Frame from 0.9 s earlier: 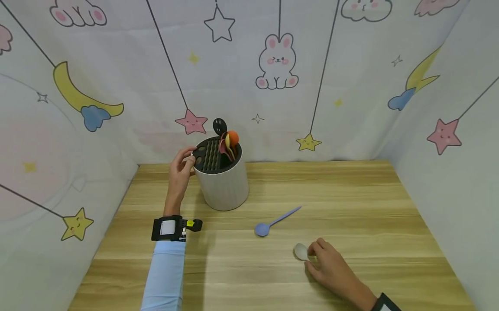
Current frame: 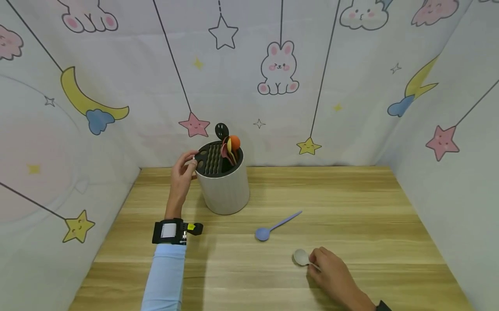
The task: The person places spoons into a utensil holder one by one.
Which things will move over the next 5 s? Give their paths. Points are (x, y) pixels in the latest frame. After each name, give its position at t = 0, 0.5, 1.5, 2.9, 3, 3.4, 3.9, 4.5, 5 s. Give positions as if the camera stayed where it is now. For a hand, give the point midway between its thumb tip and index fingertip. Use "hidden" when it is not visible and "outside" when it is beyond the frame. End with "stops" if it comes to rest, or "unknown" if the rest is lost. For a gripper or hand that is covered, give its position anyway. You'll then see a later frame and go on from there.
beige spoon: (314, 266) (313, 244) (295, 195) (255, 142) (254, 138) (243, 134) (233, 142) (233, 150) (231, 153)
right hand: (305, 263) (305, 243) (288, 193) (249, 135) (248, 133) (239, 127) (230, 136) (231, 145) (230, 151)

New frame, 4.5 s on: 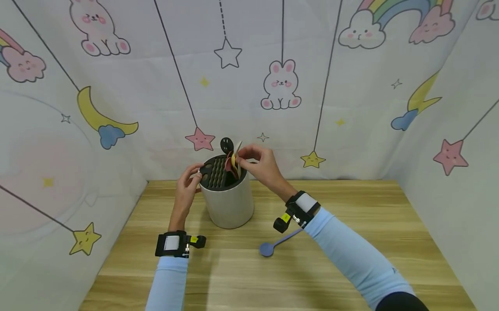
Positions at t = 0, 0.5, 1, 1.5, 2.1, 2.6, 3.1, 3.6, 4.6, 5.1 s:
beige spoon: (236, 162) (235, 165) (235, 165) (232, 172) stops
blue spoon: (281, 241) (281, 241) (281, 241) (281, 241) (281, 241) (281, 241) (275, 243) (276, 244) (270, 204) (269, 189)
right hand: (235, 158) (233, 164) (234, 167) (242, 168) (255, 203) (265, 231) (269, 241) (271, 243) (264, 205) (260, 186)

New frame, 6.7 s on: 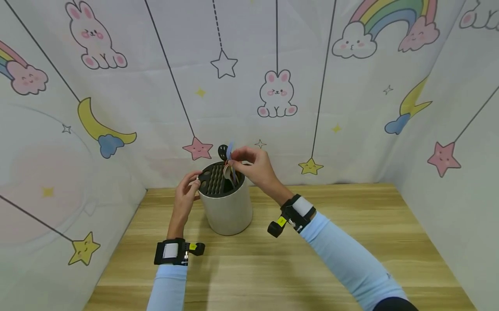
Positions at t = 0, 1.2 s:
blue spoon: (230, 161) (232, 174)
right hand: (227, 161) (229, 174)

